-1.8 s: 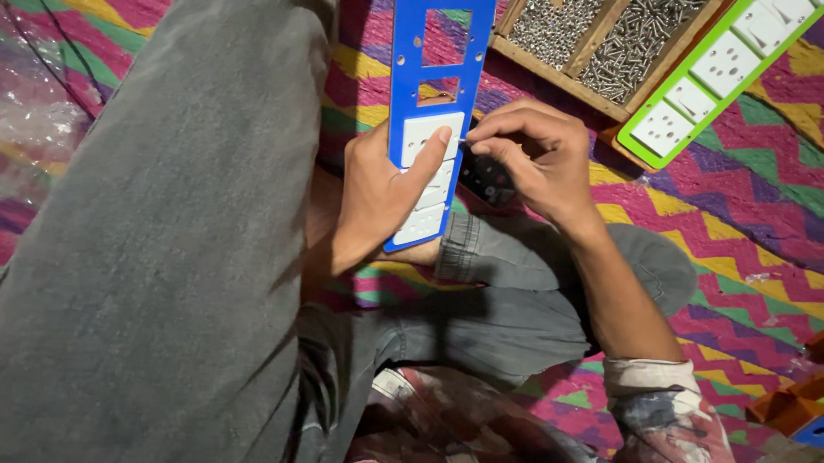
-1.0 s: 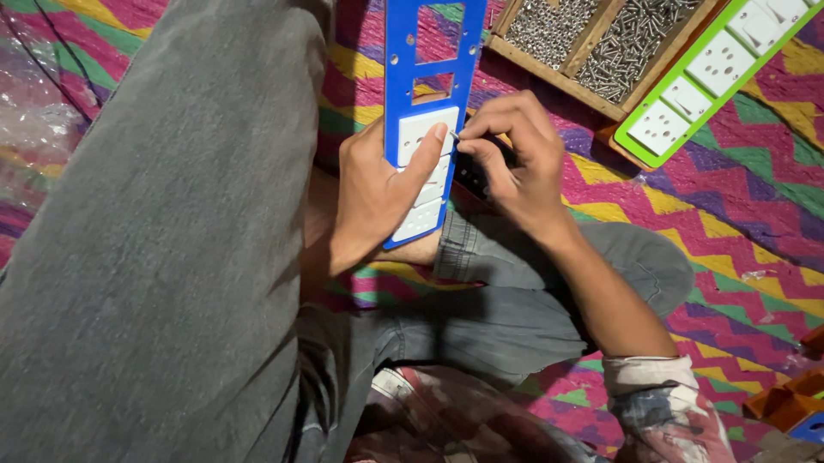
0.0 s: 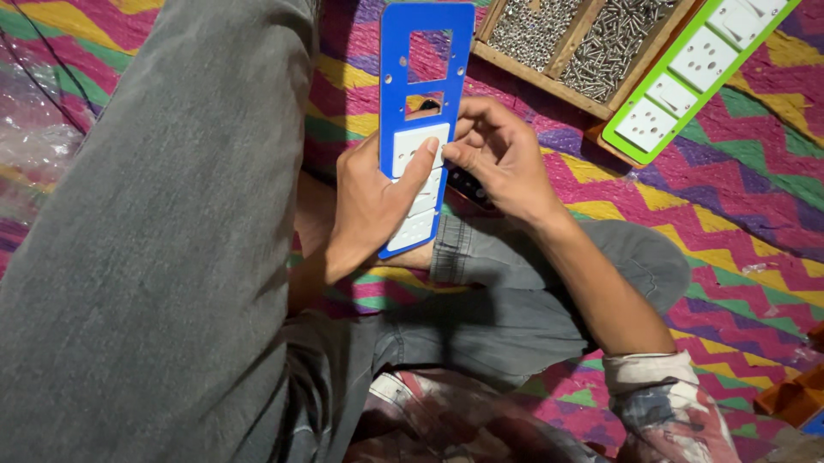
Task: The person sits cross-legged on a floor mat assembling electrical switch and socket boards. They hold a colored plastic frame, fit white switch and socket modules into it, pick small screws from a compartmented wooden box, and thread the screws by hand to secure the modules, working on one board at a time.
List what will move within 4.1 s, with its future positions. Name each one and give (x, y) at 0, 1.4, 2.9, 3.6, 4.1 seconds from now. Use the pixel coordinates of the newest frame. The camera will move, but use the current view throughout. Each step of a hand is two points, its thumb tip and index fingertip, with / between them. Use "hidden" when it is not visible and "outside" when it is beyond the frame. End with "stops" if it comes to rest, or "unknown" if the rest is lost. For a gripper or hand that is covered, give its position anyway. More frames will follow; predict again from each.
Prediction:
blue switchboard frame: (421, 125) (458, 148) (437, 96) (434, 94) (431, 92)
left hand: (432, 146)/(429, 122) (437, 201)/(457, 108) (400, 113)/(444, 119) (393, 106)/(446, 118) (392, 105)/(444, 120)
right hand: (446, 149)/(447, 113) (511, 156)/(480, 147) (540, 36)/(550, 31) (545, 22)/(566, 11) (539, 29)/(550, 25)

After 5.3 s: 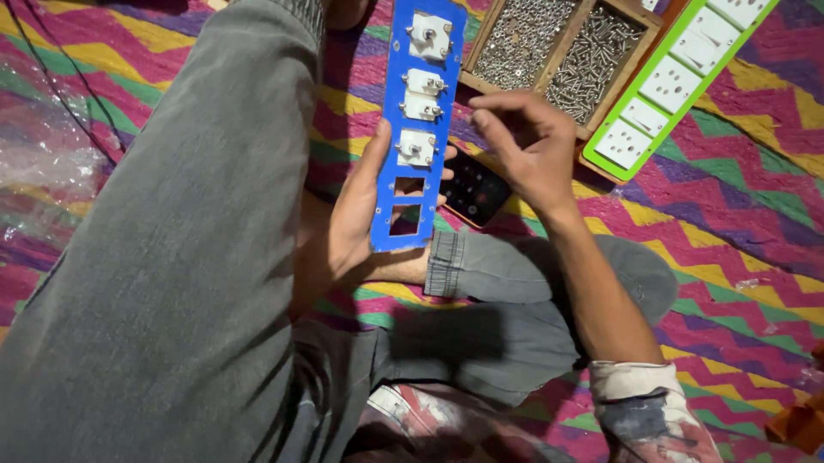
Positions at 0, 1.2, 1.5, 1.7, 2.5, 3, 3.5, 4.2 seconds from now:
blue switchboard frame: (418, 116) (409, 112) (410, 113) (410, 113) (400, 109) (402, 114) stops
small metal nut: (471, 108) (429, 143) stops
left hand: (380, 121)/(435, 131) (365, 116)/(420, 137) (364, 119)/(415, 136) (365, 116)/(421, 138) (353, 113)/(412, 124) (354, 118)/(415, 130) (358, 119)/(414, 126) (368, 127)/(415, 133)
right hand: (482, 115)/(480, 104) (436, 153)/(434, 137) (435, 153)/(436, 139) (435, 154)/(439, 142) (428, 170)/(442, 134) (426, 171)/(451, 148) stops

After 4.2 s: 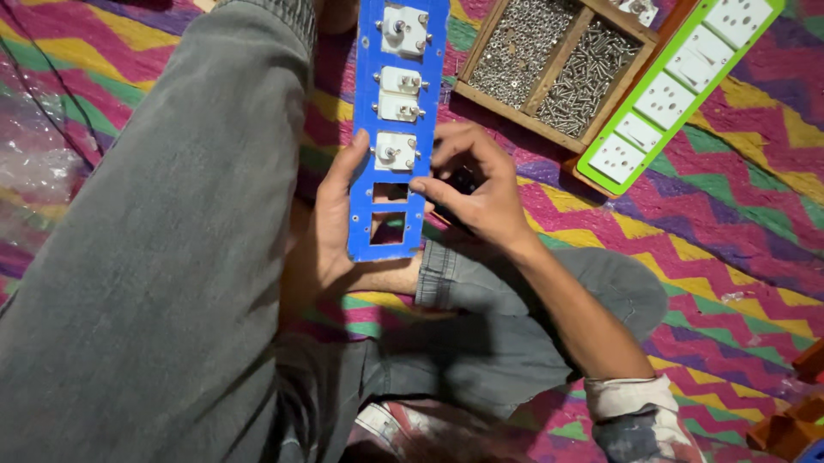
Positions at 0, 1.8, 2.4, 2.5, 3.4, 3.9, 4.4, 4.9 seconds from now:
blue switchboard frame: (398, 123) (464, 260) (525, 186) (516, 179) (442, 125) (425, 140) (415, 139) (421, 155)
narrow white switch module: hidden hidden outside (733, 26) (517, 164) (484, 169) (475, 184) (479, 203)
left hand: (359, 135)/(407, 142) outside outside unknown

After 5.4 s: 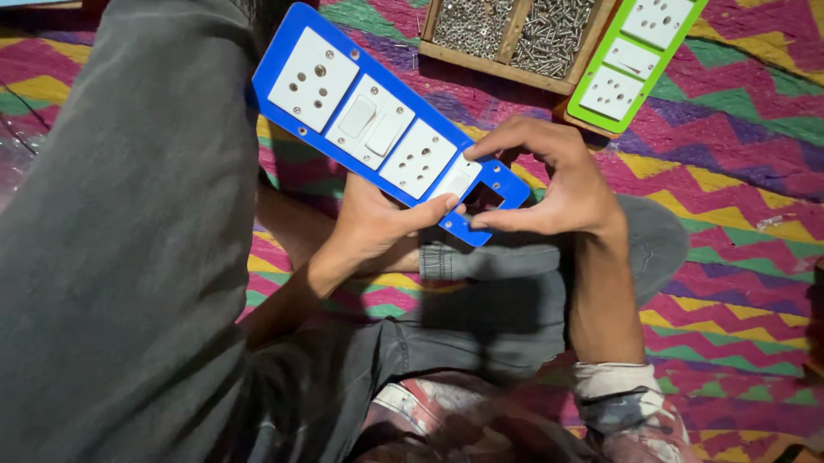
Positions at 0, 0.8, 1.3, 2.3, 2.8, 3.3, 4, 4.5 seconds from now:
narrow white switch module: (455, 181) (451, 184) (452, 187) (452, 190) (446, 185) (447, 185) (443, 178) (432, 171)
small silver screw: hidden hidden hidden hidden (560, 3) (547, 19) (537, 33) (451, 149)
left hand: (449, 203)/(445, 163) (445, 204)/(445, 166) (446, 204)/(446, 168) (446, 212)/(438, 165) (444, 206)/(432, 160) (444, 207)/(433, 157) (440, 200)/(425, 150) (430, 189)/(420, 147)
right hand: (479, 224)/(477, 152) (475, 200)/(465, 150) (479, 202)/(471, 152) (550, 13)/(557, 6) (568, 9)/(571, 6) (553, 22)/(563, 18) (544, 28)/(556, 24) (466, 146)/(461, 137)

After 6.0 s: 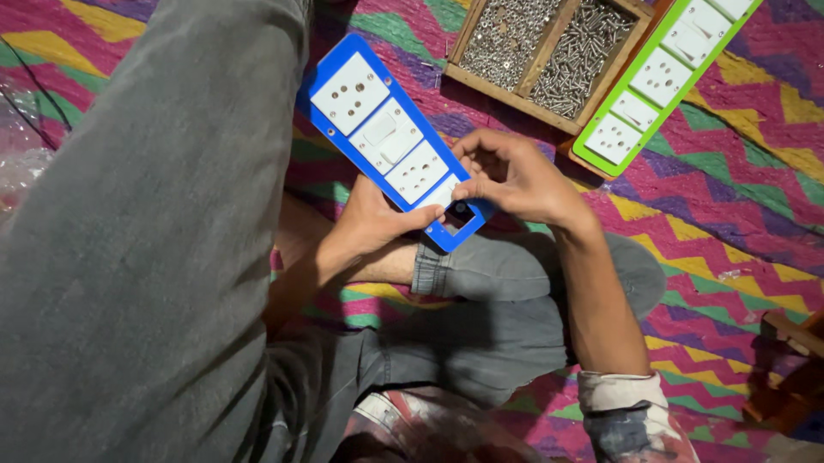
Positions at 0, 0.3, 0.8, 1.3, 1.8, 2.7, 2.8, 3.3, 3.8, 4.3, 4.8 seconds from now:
blue switchboard frame: (399, 148) (392, 147) (380, 147) (410, 143) (441, 141) (438, 179) (433, 178) (430, 175) (429, 178) (427, 174) (413, 164)
narrow white switch module: (442, 195) (435, 194) (423, 195) (455, 193) (487, 162) (462, 145) (456, 137) (450, 130) (452, 136) (448, 130) (428, 120)
left hand: (437, 213)/(435, 168) (431, 213)/(429, 168) (420, 216)/(418, 169) (452, 208)/(450, 166) (463, 250)/(458, 230) (440, 176)/(464, 145) (423, 151)/(465, 144) (402, 131)/(469, 138) (403, 132)/(471, 141) (403, 130)/(466, 134) (386, 117)/(459, 140)
right hand: (454, 197)/(452, 165) (446, 196)/(447, 164) (438, 197)/(438, 163) (471, 187)/(476, 164) (518, 135)/(504, 151) (534, 50)/(544, 30) (520, 48)/(526, 13) (520, 25)/(532, 19) (507, 40)/(517, 22) (511, 21)/(525, 16) (513, 53)/(521, 49)

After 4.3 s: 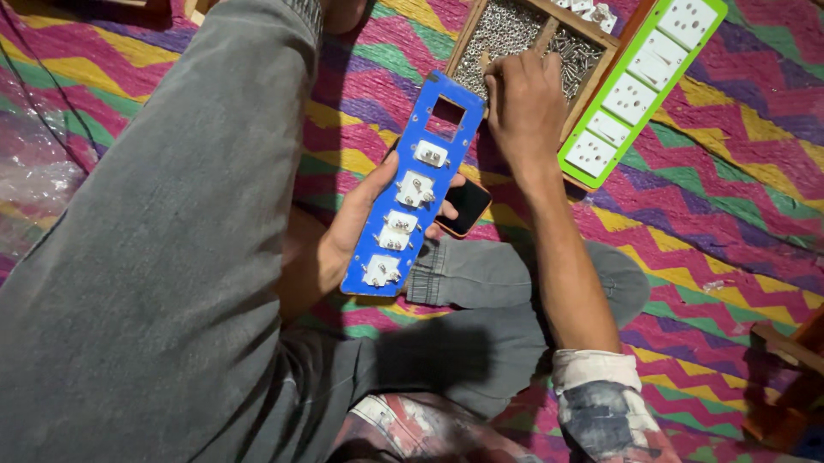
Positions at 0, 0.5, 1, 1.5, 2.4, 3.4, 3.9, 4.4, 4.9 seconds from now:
blue switchboard frame: (412, 190) (400, 182) (397, 178) (393, 179) (388, 185) (396, 182) stops
narrow white switch module: (430, 153) (412, 144) (409, 137) (405, 134) (403, 129) (416, 129) stops
small metal nut: hidden (484, 94) (431, 142) (422, 138) (426, 133) hidden hidden hidden hidden
left hand: (390, 152)/(446, 157) (376, 142)/(440, 162) (370, 138)/(427, 148) (372, 134)/(423, 150) (370, 133)/(417, 152) (391, 138)/(421, 136) (392, 137)/(418, 130) (398, 140)/(415, 130) (399, 140)/(415, 125)
right hand: (483, 64)/(493, 60) (484, 90)/(490, 87) (440, 148)/(437, 134) (429, 146)/(427, 131) (430, 145)/(432, 130) (432, 138)/(447, 135) (435, 137)/(445, 130) (436, 138)/(441, 131) (432, 141)/(435, 129)

